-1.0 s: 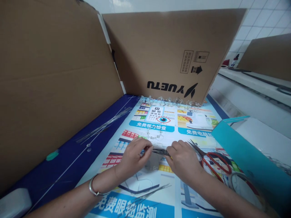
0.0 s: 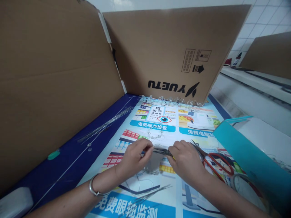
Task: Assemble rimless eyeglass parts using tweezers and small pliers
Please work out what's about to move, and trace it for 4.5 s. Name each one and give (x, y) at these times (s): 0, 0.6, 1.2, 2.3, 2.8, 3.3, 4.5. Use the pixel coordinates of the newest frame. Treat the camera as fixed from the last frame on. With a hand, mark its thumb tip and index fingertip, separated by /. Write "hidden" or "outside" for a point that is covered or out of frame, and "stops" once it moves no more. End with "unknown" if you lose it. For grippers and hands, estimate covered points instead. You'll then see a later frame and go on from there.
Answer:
chain of clear crystal beads: (156, 168) (159, 169) (159, 169) (161, 168) (163, 165) (163, 166) (147, 165)
left hand: (152, 148)/(152, 150) (153, 150)/(154, 150) (152, 151)/(155, 152) (152, 154)/(156, 155) (152, 153)/(156, 154) (152, 153)/(156, 152) (146, 142)/(146, 144)

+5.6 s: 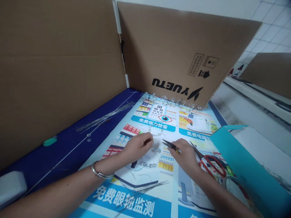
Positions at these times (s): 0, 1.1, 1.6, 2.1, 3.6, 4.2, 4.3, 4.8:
chain of clear crystal beads: (146, 163) (149, 168) (151, 166) (150, 161) (150, 162) (152, 168) (152, 168) (150, 168)
left hand: (151, 141)/(152, 144) (155, 151)/(153, 150) (150, 148)/(149, 150) (154, 147)/(149, 148) (152, 150)/(150, 152) (155, 148)/(149, 149) (155, 148)/(154, 148) (154, 144)/(154, 147)
right hand: (171, 148)/(172, 146) (173, 150)/(175, 151) (173, 151)/(176, 152) (172, 146)/(177, 147) (172, 149)/(176, 150) (170, 151)/(173, 153) stops

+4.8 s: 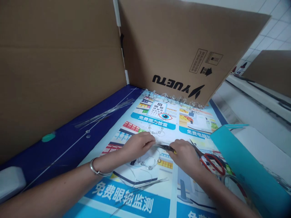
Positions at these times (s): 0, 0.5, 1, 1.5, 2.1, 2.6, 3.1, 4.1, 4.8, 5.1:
small pliers with yellow handles: (169, 148) (160, 151) (157, 158) (154, 164) (155, 163) (154, 164) (167, 145) (162, 149) stops
chain of clear crystal beads: (149, 165) (147, 163) (144, 163) (144, 158) (144, 158) (145, 156) stops
left hand: (153, 142)/(153, 144) (152, 139)/(151, 141) (149, 139)/(148, 142) (148, 141)/(147, 145) (148, 137)/(149, 141) (148, 142)/(148, 145) (150, 136)/(151, 139) (149, 141)/(152, 141) stops
right hand: (169, 150)/(173, 151) (158, 153)/(162, 153) (157, 159)/(156, 155) (158, 165)/(152, 160) (158, 164)/(152, 160) (158, 165)/(152, 161) (167, 147)/(166, 142) (164, 152)/(164, 145) stops

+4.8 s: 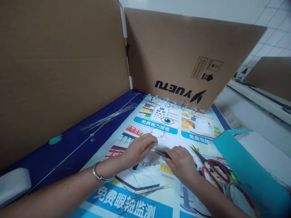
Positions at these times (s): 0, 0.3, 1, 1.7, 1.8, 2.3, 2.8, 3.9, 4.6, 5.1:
chain of clear crystal beads: (151, 163) (149, 162) (149, 160) (149, 157) (149, 156) (149, 155) (150, 154) (151, 153) stops

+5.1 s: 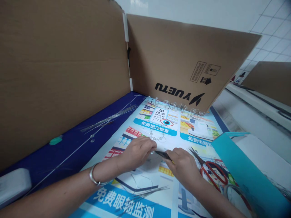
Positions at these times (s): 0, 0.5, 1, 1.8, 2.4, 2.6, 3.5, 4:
small pliers with yellow handles: (165, 156) (167, 156) (165, 159) (165, 160) (170, 152) (172, 148) (160, 174) (157, 179)
chain of clear crystal beads: (152, 153) (151, 153) (151, 154) (152, 155) (148, 170) (148, 172) (148, 164) (146, 167)
left hand: (152, 148)/(154, 150) (150, 147)/(153, 148) (151, 149)/(154, 150) (152, 146)/(153, 149) (151, 143)/(151, 146) (151, 145)/(151, 148) (149, 141)/(149, 144) (150, 144)/(153, 145)
right hand: (167, 160)/(167, 156) (166, 158)/(167, 157) (163, 163)/(166, 165) (162, 163)/(168, 169) (167, 154)/(172, 155) (170, 151)/(171, 154) (161, 180)/(166, 174) (167, 176)/(165, 178)

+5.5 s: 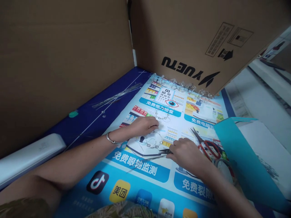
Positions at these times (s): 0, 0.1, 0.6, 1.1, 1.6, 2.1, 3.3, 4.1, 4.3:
small pliers with yellow handles: (167, 151) (167, 151) (169, 149) (170, 148) (170, 147) (174, 139) (168, 135) stops
left hand: (157, 127)/(158, 127) (157, 127)/(159, 127) (156, 145)/(156, 150) (163, 150)/(160, 151) (162, 150)/(162, 152) (162, 127)/(165, 127) (161, 122)/(159, 128) (161, 122)/(160, 125) (160, 125)/(160, 129)
right hand: (168, 156)/(175, 153) (169, 156)/(174, 154) (170, 153)/(177, 150) (171, 153)/(178, 150) (170, 151)/(175, 148) (174, 142)/(180, 142) (170, 139)/(171, 132) (167, 139)/(170, 137) (166, 140)/(170, 141)

